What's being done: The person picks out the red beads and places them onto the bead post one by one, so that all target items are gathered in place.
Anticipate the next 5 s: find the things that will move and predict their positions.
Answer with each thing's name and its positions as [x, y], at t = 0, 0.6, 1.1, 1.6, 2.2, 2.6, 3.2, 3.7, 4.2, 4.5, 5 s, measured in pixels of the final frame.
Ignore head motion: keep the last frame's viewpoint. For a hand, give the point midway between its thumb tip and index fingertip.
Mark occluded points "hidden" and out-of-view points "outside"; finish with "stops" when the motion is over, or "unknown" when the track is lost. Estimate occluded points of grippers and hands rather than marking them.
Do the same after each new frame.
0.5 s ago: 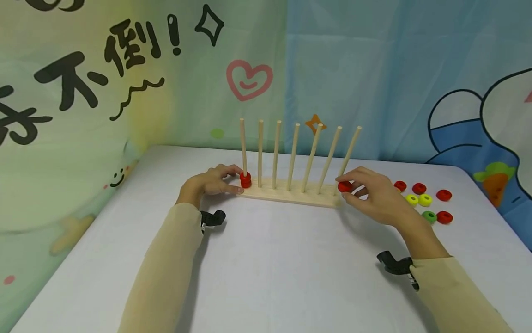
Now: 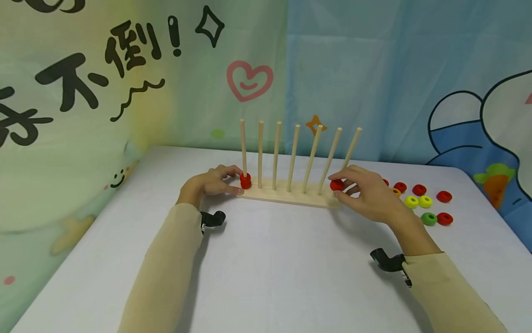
red bead: [337, 185] [318, 184] [305, 184] [291, 181] [269, 168] [257, 153] [247, 124] [245, 120] [245, 172] stops
right hand: [336, 188] [318, 187] [305, 186] [290, 182] [267, 170] [258, 156] [247, 128] [244, 123] [244, 129] [249, 136] [265, 153]

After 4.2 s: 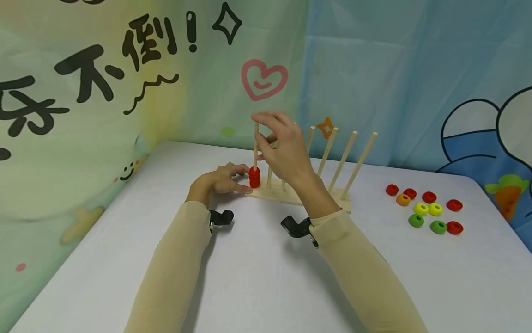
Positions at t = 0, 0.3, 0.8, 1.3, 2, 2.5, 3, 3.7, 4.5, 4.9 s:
right hand: [259, 128] [264, 136] [280, 153] [295, 163] [334, 180] [357, 187] [381, 188] [396, 195] [411, 203] [416, 205]

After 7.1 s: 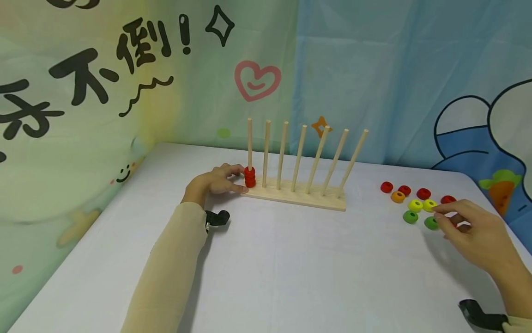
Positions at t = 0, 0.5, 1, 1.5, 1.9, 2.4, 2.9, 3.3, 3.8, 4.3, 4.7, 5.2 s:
red bead: hidden [448, 223] [448, 223] [449, 223] [449, 225] [447, 223] [452, 222] [448, 231] [444, 213] [423, 205] [410, 201] [399, 199]
right hand: [436, 214] [439, 217] [447, 223] [444, 228] [441, 229] [435, 226] [444, 225] [444, 230] [434, 208] [417, 205] [406, 202] [395, 200]

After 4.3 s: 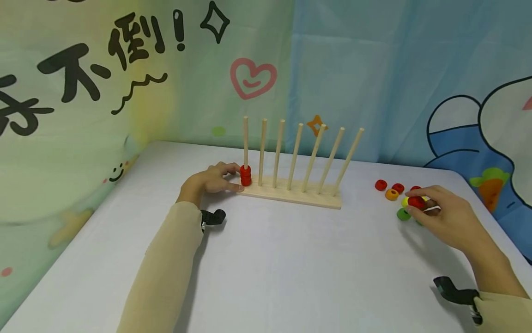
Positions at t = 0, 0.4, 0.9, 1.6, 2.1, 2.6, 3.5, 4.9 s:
red bead: [416, 203] [403, 199] [393, 197] [394, 197] [387, 191] [373, 186] [355, 186] [336, 186]
right hand: [411, 203] [400, 200] [389, 198] [389, 198] [382, 193] [371, 188] [353, 187] [335, 187]

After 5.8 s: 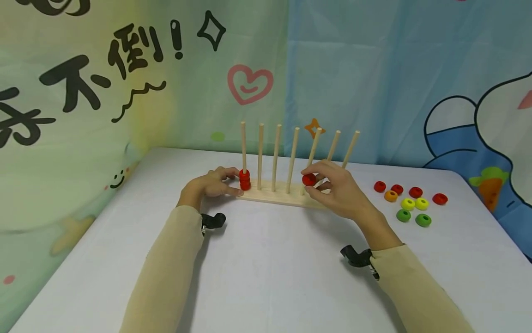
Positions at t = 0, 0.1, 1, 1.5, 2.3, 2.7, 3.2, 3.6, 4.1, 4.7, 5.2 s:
red bead: [309, 179] [307, 180] [288, 174] [277, 171] [253, 151] [247, 126] [244, 125] [244, 168] stops
right hand: [310, 183] [307, 182] [287, 178] [277, 173] [254, 153] [247, 130] [242, 125] [243, 135] [274, 168] [306, 184] [326, 189]

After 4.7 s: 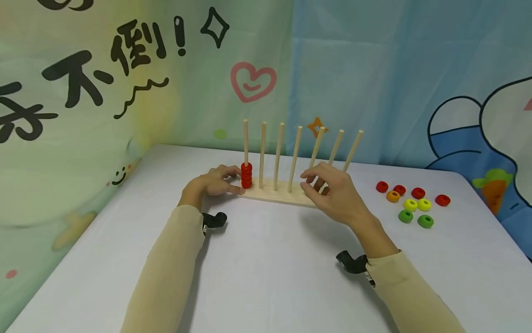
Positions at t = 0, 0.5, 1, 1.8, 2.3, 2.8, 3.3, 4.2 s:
right hand: [308, 183] [328, 189] [346, 187] [378, 179] [382, 179] [381, 183] [380, 185] [373, 183]

